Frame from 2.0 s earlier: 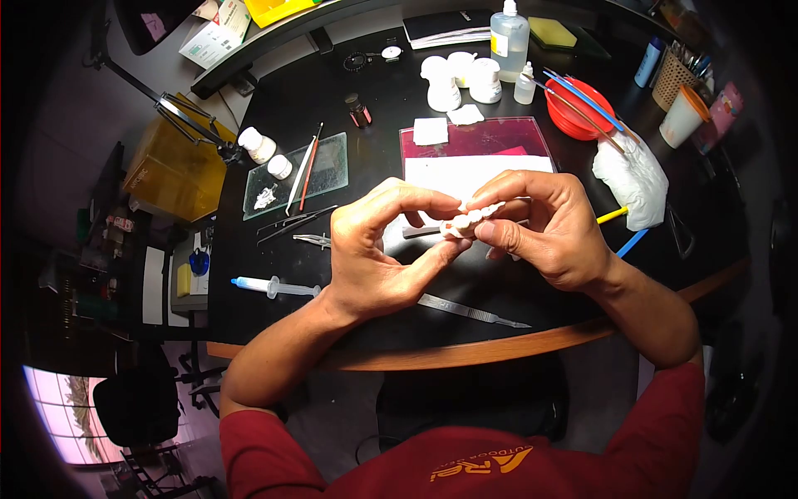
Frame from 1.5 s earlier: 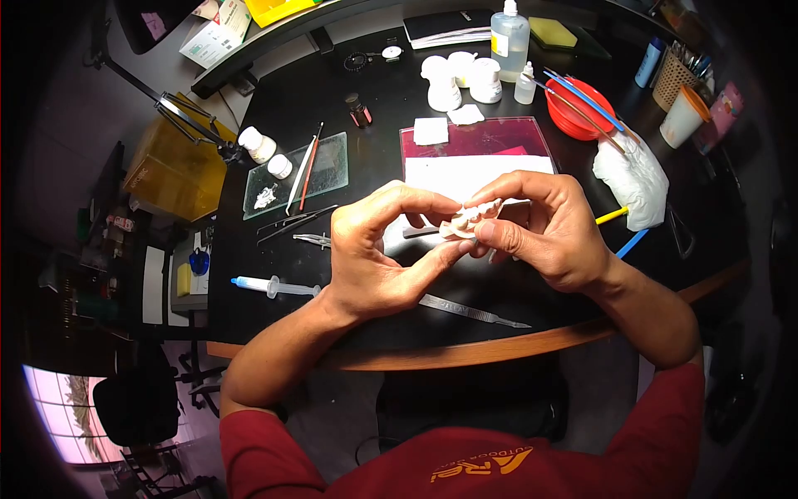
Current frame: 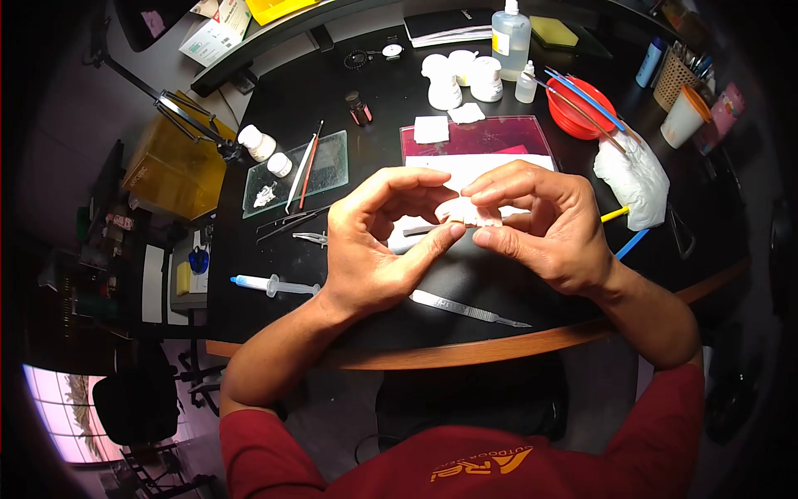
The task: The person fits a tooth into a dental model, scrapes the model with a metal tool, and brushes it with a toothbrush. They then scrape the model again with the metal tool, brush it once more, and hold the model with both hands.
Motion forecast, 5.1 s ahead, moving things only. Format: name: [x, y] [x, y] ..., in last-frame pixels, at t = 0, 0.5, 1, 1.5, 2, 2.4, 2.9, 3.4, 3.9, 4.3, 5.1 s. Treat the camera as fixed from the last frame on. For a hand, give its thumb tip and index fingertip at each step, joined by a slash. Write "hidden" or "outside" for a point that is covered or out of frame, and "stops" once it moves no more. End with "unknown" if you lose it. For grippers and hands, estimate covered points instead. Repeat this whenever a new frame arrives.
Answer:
pale pink dental model: [468, 213] [469, 218] [472, 228] [475, 224] [472, 227] [476, 228] [476, 234] stops
left hand: [456, 233]/[446, 175] [456, 236]/[444, 179] [452, 231]/[444, 184] [451, 242]/[456, 216] [457, 247]/[465, 212] [444, 243]/[455, 211] [442, 247]/[458, 209] [444, 249]/[461, 206] [451, 249]/[465, 211] [448, 248]/[466, 216] [444, 249]/[469, 202]
right hand: [482, 236]/[476, 205] [480, 240]/[471, 197] [484, 237]/[469, 186] [477, 250]/[470, 190] [476, 242]/[473, 197] [475, 251]/[484, 210] [473, 262]/[487, 222] [472, 263]/[484, 219] [468, 264]/[484, 208] [471, 263]/[485, 218] [470, 257]/[488, 220]

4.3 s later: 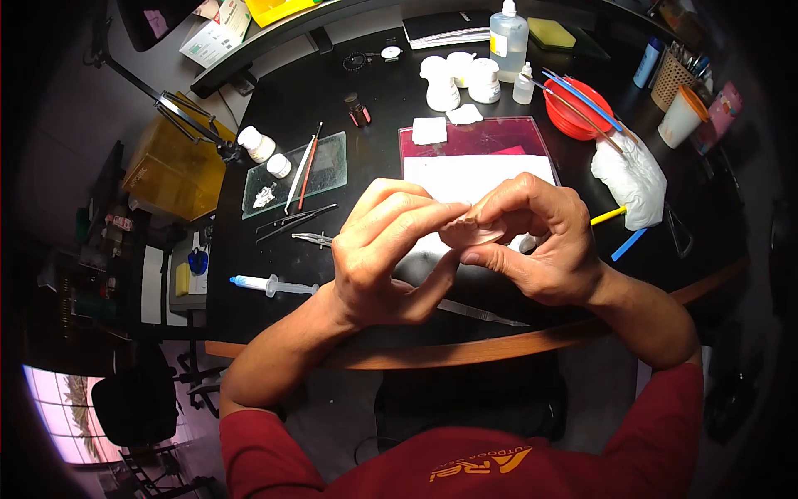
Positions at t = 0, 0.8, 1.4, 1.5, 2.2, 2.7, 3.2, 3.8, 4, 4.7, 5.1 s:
pale pink dental model: [470, 233] [471, 233] [471, 235] [470, 235] [470, 235] [471, 236] [475, 214] [451, 225] [453, 226] [461, 222] [465, 227]
left hand: [446, 247]/[463, 215] [441, 248]/[466, 201] [442, 249]/[465, 211] [441, 250]/[463, 202] [442, 250]/[459, 182] [444, 251]/[463, 193] [437, 233]/[454, 208] [449, 238]/[441, 177] [451, 237]/[445, 182] [460, 236]/[451, 196] [459, 240]/[448, 221]
right hand: [468, 261]/[482, 217] [468, 255]/[485, 219] [469, 260]/[485, 221] [467, 260]/[485, 225] [467, 257]/[488, 222] [468, 261]/[486, 225] [474, 240]/[469, 203] [480, 238]/[466, 212] [479, 238]/[464, 209] [483, 229]/[468, 185] [486, 214]/[485, 195]

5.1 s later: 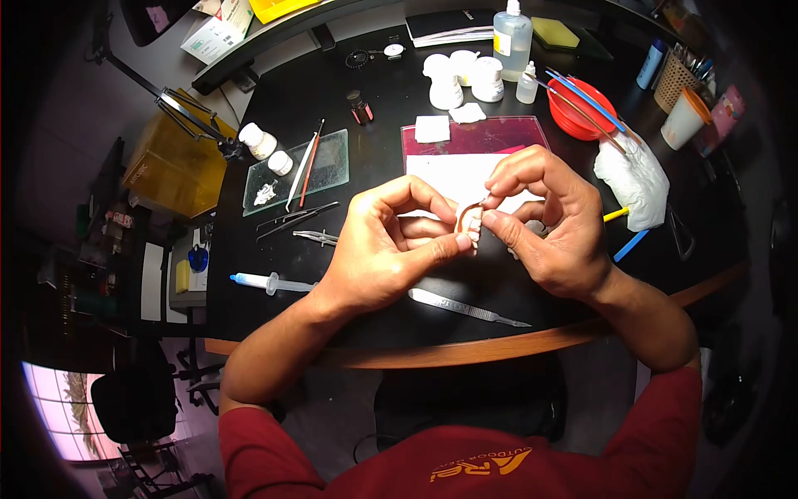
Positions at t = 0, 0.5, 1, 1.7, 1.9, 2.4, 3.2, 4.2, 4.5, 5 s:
left hand: [462, 239]/[451, 219] [469, 245]/[460, 194] [472, 260]/[472, 201] [473, 261]/[466, 202] [473, 249]/[452, 202] [475, 252]/[450, 204] [473, 246]/[443, 210] stops
right hand: [489, 212]/[489, 194] [491, 217]/[484, 211] [489, 217]/[488, 217] [488, 221]/[483, 220] [487, 229]/[476, 219] [488, 236]/[471, 212] stops

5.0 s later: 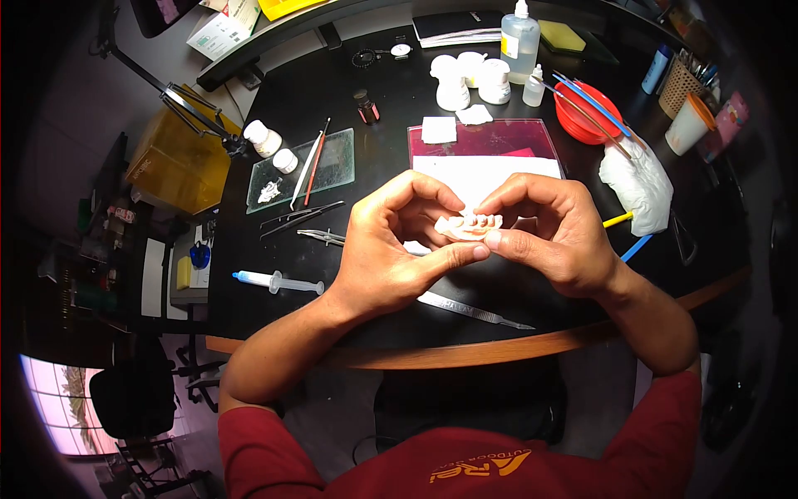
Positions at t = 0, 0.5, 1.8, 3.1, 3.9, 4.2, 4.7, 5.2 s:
pale pink dental model: [468, 227] [468, 230] [467, 233] [469, 232] [468, 233] [460, 220] [449, 208] [443, 200]
left hand: [481, 252]/[456, 214] [478, 256]/[456, 219] [481, 259]/[456, 223] [478, 256]/[460, 221] [478, 258]/[458, 222] [473, 243]/[449, 210] [464, 226]/[434, 204] [460, 218]/[431, 191]
right hand: [491, 240]/[480, 215] [492, 240]/[481, 217] [510, 227]/[481, 221] [509, 229]/[484, 221] [512, 230]/[482, 219] [512, 229]/[495, 218] [491, 305]/[502, 298] [502, 308]/[493, 304]

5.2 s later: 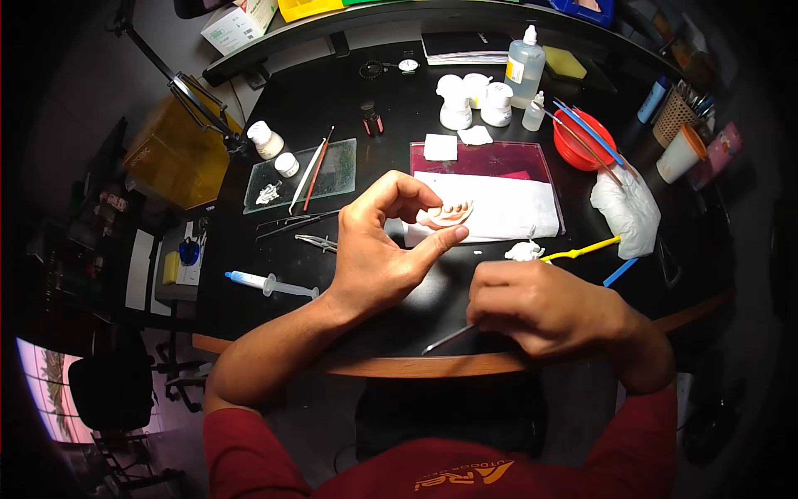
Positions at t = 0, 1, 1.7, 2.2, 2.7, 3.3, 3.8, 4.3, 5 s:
pale pink dental model: [445, 216] [454, 230] [456, 234] stops
metal scalpel: [468, 329] [534, 232] [537, 245] [545, 235] stops
left hand: [460, 234]/[434, 206] [461, 247]/[464, 212] [461, 254]/[461, 214] stops
right hand: [494, 321]/[487, 317] [489, 236]/[493, 228] [486, 248]/[494, 234] [489, 238]/[500, 233] [493, 245]/[504, 235] [496, 238]/[507, 233] [489, 251]/[498, 239] [494, 244]/[504, 235] [494, 244]/[504, 233]

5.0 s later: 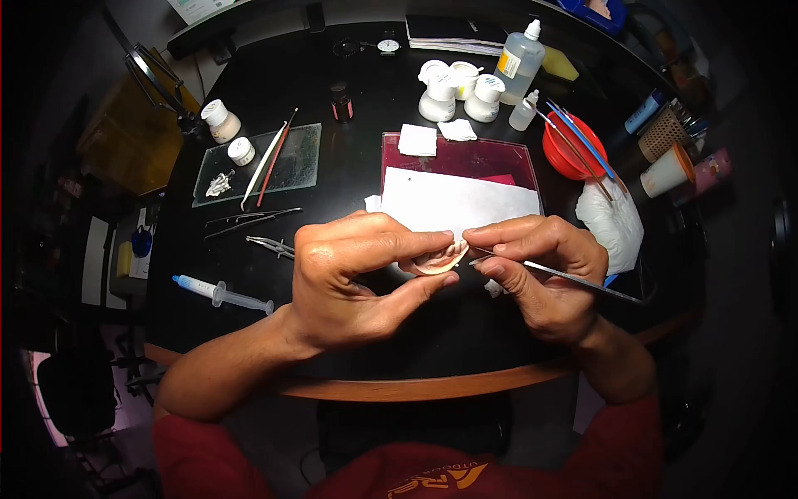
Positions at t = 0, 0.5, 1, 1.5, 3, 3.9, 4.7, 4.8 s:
metal scalpel: [552, 271] [549, 281] [551, 282] [543, 291] [548, 288] [550, 290] [556, 288] [557, 289]
right hand: [484, 270]/[497, 258] [479, 278]/[493, 264] [482, 278]/[498, 262] [473, 285]/[490, 270] [477, 287]/[494, 269] [479, 283]/[495, 266] [484, 275]/[500, 263] [485, 276]/[502, 264]

